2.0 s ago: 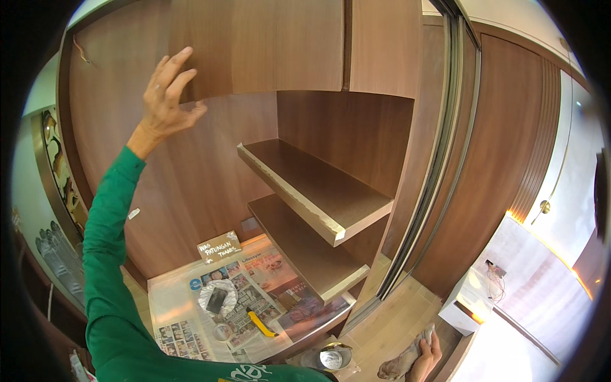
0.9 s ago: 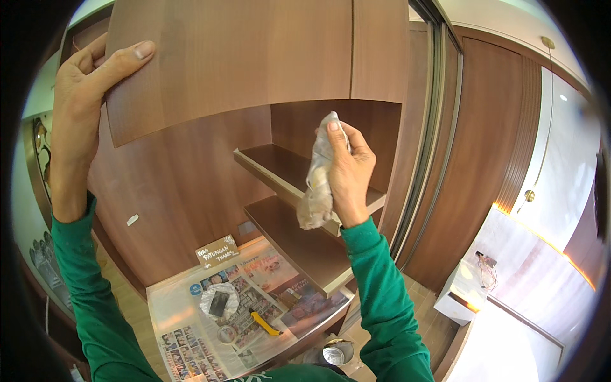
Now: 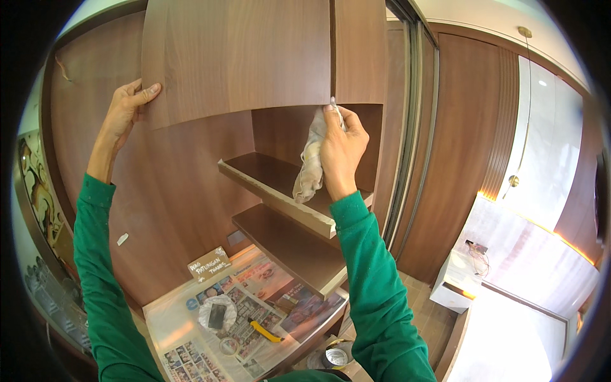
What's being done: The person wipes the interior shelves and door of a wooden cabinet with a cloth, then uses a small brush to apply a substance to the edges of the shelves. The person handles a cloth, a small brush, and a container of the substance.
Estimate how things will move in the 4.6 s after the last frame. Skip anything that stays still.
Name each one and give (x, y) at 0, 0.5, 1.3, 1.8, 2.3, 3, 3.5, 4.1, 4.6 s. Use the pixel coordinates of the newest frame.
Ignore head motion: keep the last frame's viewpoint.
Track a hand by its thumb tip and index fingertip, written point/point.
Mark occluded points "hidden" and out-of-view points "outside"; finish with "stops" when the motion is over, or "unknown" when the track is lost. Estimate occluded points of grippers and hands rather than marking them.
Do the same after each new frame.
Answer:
stained grey-white cloth: (311, 160) (297, 152) (269, 151) (251, 142) (229, 139) (419, 286) (427, 303) (337, 124) (324, 118)
wooden cabinet door: (235, 57) (237, 52) (237, 61) (227, 66) (218, 66) (245, 61) (241, 61) (284, 41) (291, 32)
left hand: (158, 80)/(162, 83) (159, 82)/(163, 83) (151, 81)/(154, 84) (136, 81)/(138, 83) (126, 79)/(128, 81) (187, 84)/(178, 88) (221, 78)/(199, 80) (307, 48)/(271, 45) (304, 47)/(266, 45)
right hand: (330, 107)/(328, 112) (327, 105)/(327, 114) (296, 106)/(301, 109) (284, 98)/(285, 107) (261, 102)/(262, 108) (437, 241)/(427, 245) (444, 265)/(434, 265) (370, 98)/(360, 102) (361, 103)/(356, 100)

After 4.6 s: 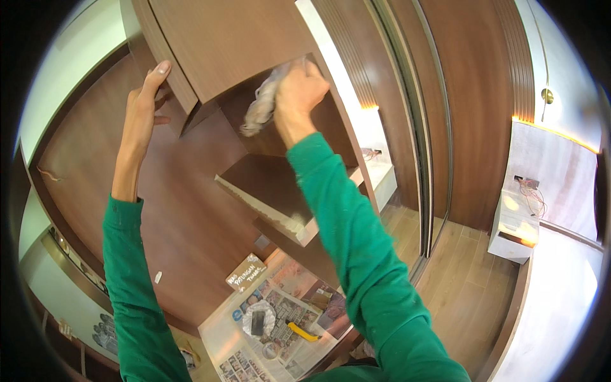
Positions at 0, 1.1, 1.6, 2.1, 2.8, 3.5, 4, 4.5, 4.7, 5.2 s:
stained grey-white cloth: (263, 103) (263, 141) (315, 134) (333, 127) (413, 332) (329, 350) (233, 330) (252, 307) (260, 298) (273, 315)
wooden cabinet door: (160, 52) (139, 48) (151, 71) (168, 81) hidden hidden hidden hidden hidden hidden
left hand: (162, 64)/(162, 72) (151, 65)/(154, 76) (151, 69)/(156, 78) (168, 68)/(171, 87) (336, 308)/(340, 291) (330, 337)/(340, 335) (236, 328)/(237, 322) (253, 303)/(253, 298) (259, 294)/(264, 291) (274, 309)/(281, 307)
right hand: (296, 64)/(294, 63) (256, 96)/(268, 74) (317, 80)/(320, 75) (342, 64)/(353, 64) (423, 280)/(420, 281) (346, 324)/(350, 301) (327, 330)/(330, 325) (201, 367)/(200, 360) (203, 364)/(196, 355) (332, 354)/(331, 348)

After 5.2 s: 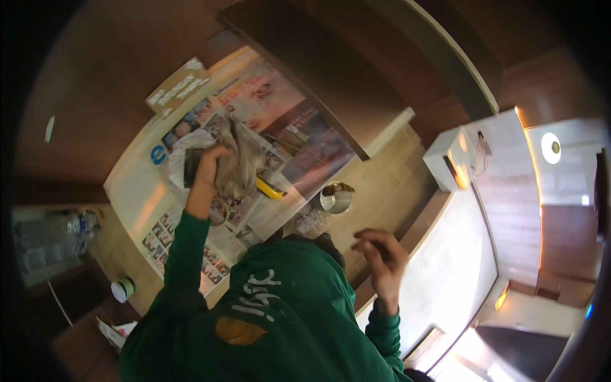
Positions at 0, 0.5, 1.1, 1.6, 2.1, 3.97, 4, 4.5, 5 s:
stained grey-white cloth: (238, 162) (361, 212) (334, 198) (344, 197) (346, 202) stops
left hand: (230, 150)/(239, 146) (323, 225)/(314, 211) (264, 279)/(259, 276) (276, 262)/(270, 260) (319, 213)/(316, 199) (312, 189)/(312, 176) (311, 189)/(312, 176) (314, 192)/(313, 183) (318, 193)/(315, 183)
right hand: (361, 246)/(359, 237) (350, 206)/(350, 202) (329, 199)/(330, 198) (331, 199)/(336, 193) (362, 220)/(365, 216) (465, 125)/(451, 110) (464, 124)/(451, 108) (465, 117)/(452, 101) (468, 121)/(453, 108)

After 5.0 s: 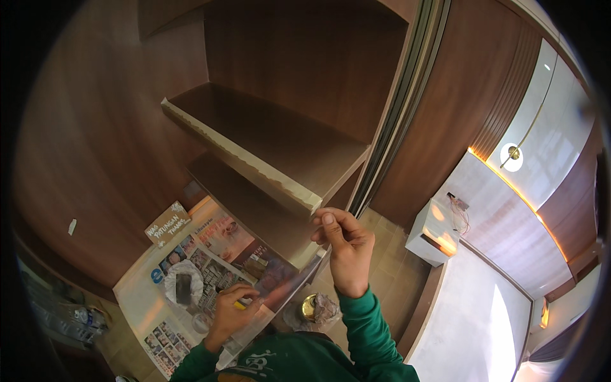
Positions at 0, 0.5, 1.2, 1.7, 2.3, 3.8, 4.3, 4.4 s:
left hand: (260, 301)/(257, 294) (258, 301)/(255, 295) (263, 312)/(259, 306) (274, 234)/(254, 193) (258, 196)/(231, 150) (253, 202)/(228, 154) stops
right hand: (324, 217)/(315, 212) (325, 219)/(322, 210) (325, 210)/(328, 204) (328, 206)/(332, 201) (334, 207)/(336, 203) (333, 207)/(322, 210) (346, 198)/(332, 198) (335, 207)/(324, 207)

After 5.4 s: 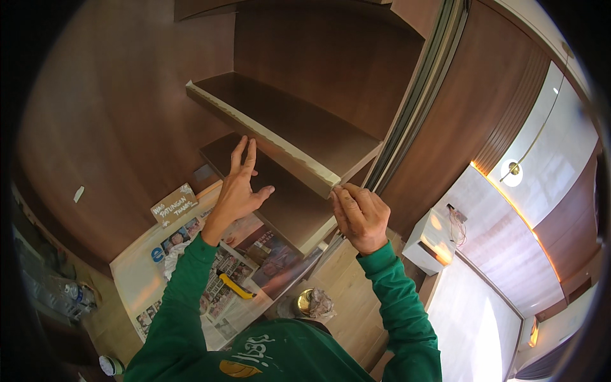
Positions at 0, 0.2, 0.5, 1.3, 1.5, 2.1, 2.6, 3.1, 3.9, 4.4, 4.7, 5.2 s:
left hand: (269, 189)/(251, 136) (269, 190)/(251, 137) (271, 191)/(252, 137) (272, 193)/(250, 140) (272, 193)/(251, 139) (266, 193)/(250, 138) (267, 193)/(250, 138) (267, 193)/(251, 138) (267, 195)/(251, 139) (266, 196)/(250, 140) (262, 191)/(250, 140) (325, 171)/(336, 155)
right hand: (336, 195)/(338, 187) (338, 194)/(340, 189) (338, 194)/(341, 188) (337, 195)/(340, 188) (338, 194)/(340, 187) (336, 197)/(337, 190) (338, 197)/(337, 191) (342, 193)/(345, 185) (352, 188)/(346, 176) (351, 176)/(336, 169) (349, 168)/(326, 160) (373, 159)/(366, 149)

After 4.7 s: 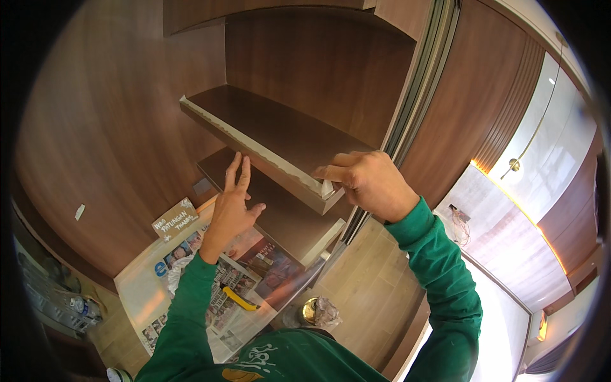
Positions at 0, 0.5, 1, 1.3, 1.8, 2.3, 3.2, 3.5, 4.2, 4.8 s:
left hand: (260, 206)/(244, 155) (319, 185)/(330, 169) (312, 183)/(319, 179) (330, 187)/(321, 180) (322, 190)/(324, 185) (318, 189)/(327, 185) (319, 191)/(334, 187) (321, 192)/(327, 189) (318, 187)/(315, 183) (318, 192)/(325, 188)
right hand: (344, 181)/(321, 174) (368, 170)/(361, 160) (377, 235)/(373, 228) (359, 242)/(355, 237) (355, 264)/(353, 258) (357, 282)/(354, 278) (355, 299)/(352, 296) (351, 304)/(348, 300) (347, 308)/(344, 305) (343, 311)/(340, 309)

